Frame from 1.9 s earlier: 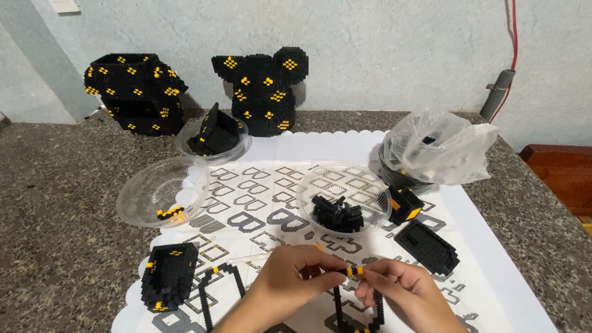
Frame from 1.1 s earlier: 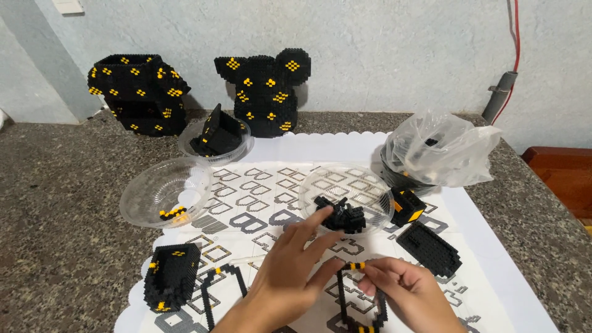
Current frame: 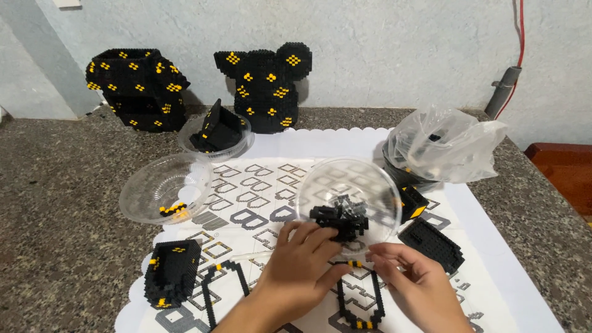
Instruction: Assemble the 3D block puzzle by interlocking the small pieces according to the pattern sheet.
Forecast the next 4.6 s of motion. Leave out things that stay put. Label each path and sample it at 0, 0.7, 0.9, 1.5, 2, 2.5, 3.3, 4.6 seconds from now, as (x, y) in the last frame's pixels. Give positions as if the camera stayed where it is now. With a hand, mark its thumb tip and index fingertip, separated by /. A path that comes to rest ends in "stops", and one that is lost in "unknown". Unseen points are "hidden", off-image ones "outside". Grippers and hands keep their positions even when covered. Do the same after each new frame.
left hand: (348, 266)/(340, 250) (350, 261)/(341, 232) (348, 262)/(347, 249) (346, 263)/(343, 254) (343, 260)/(343, 247) (345, 262)/(338, 244) (341, 255)/(340, 239) (350, 281)/(350, 262)

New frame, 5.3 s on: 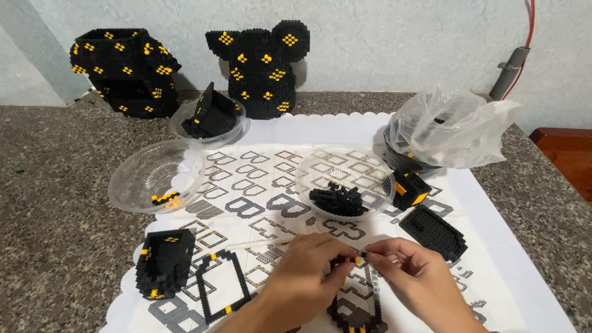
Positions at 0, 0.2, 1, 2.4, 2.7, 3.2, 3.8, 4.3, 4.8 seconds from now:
right hand: (371, 259)/(367, 256) (371, 262)/(365, 256) (374, 266)/(374, 268) (372, 268)/(366, 264) stops

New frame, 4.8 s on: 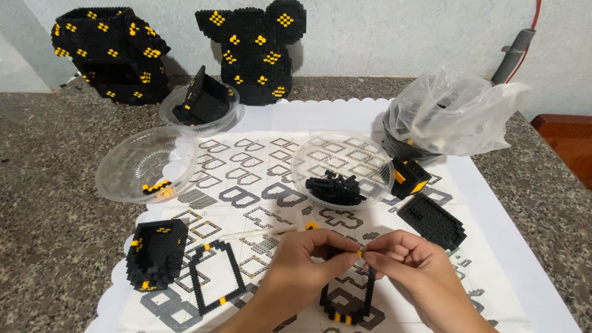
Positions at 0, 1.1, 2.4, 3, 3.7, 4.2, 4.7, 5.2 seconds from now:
small white plastic hammer tool: (263, 231) (263, 231) (263, 231) (293, 224) (315, 218) (330, 237) (340, 239) (347, 241)
left hand: (355, 257)/(358, 251) (353, 254)/(359, 247) (356, 251)/(359, 247) (299, 232)/(295, 228) (316, 221)/(319, 229) (339, 247)/(334, 243) (340, 247)/(349, 226) (348, 245)/(362, 222)
right hand: (368, 260)/(366, 252) (374, 257)/(362, 245) (372, 259)/(363, 241) (364, 258)/(357, 250) (357, 311)/(353, 232) (355, 310)/(351, 234) (357, 311)/(353, 236) (356, 311)/(356, 237)

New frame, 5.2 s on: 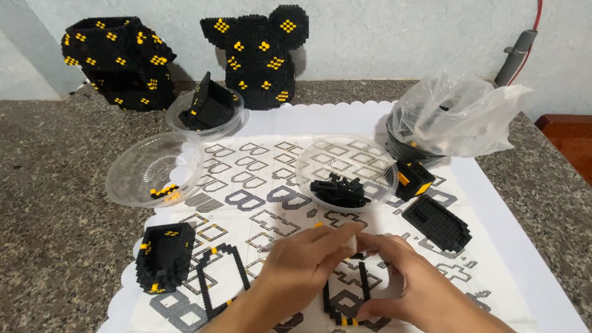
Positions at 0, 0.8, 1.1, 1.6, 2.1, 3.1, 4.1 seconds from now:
left hand: (348, 248)/(361, 225) (344, 253)/(360, 233) (343, 250)/(357, 226) (329, 252)/(348, 236) (340, 250)/(354, 229) (331, 259)/(335, 259) (339, 252)/(340, 259)

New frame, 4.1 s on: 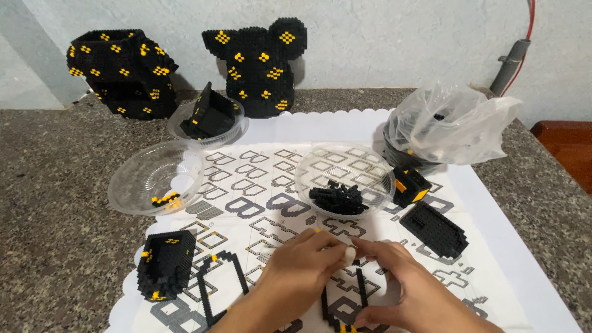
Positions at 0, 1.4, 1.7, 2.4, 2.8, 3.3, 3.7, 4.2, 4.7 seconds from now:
black and yellow block frame: (344, 295) (348, 286) (353, 280) (356, 273) (355, 271) (354, 271) (354, 271) (359, 276) (362, 277)
left hand: (339, 257)/(340, 265) (336, 252)/(341, 244) (337, 250)/(341, 238) (336, 243)/(339, 241) (337, 239)/(342, 237) (337, 238)/(342, 236) (338, 237)/(343, 236) (341, 245)/(344, 243) (339, 246)/(341, 229)
right hand: (354, 320)/(351, 242) (355, 295)/(352, 241) (363, 272)/(360, 254) (369, 265)/(360, 248) (371, 263)/(365, 246) (371, 264)/(361, 248) (367, 264)/(359, 247) (378, 250)/(362, 253) (377, 248)/(367, 260)

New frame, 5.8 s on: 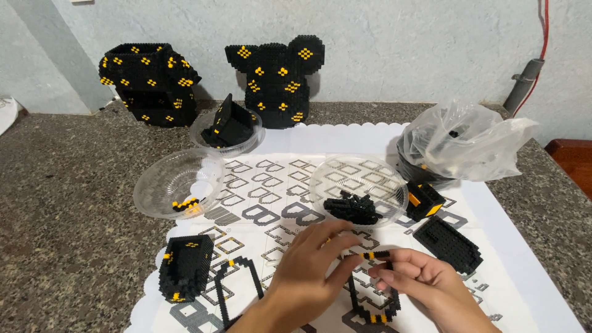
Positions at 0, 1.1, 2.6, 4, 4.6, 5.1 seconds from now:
black and yellow block frame: (373, 287) (365, 286) (375, 290) (380, 288) (368, 302) (369, 304)
left hand: (356, 257)/(358, 241) (358, 257)/(361, 253) (351, 251)/(354, 242) (366, 260)/(372, 251) (375, 275)/(379, 266) (377, 281)/(375, 276)
right hand: (385, 275)/(376, 259) (392, 271)/(379, 257) (402, 263)/(386, 261) (407, 262)/(385, 261) (394, 283)/(382, 270) (391, 287)/(381, 282)

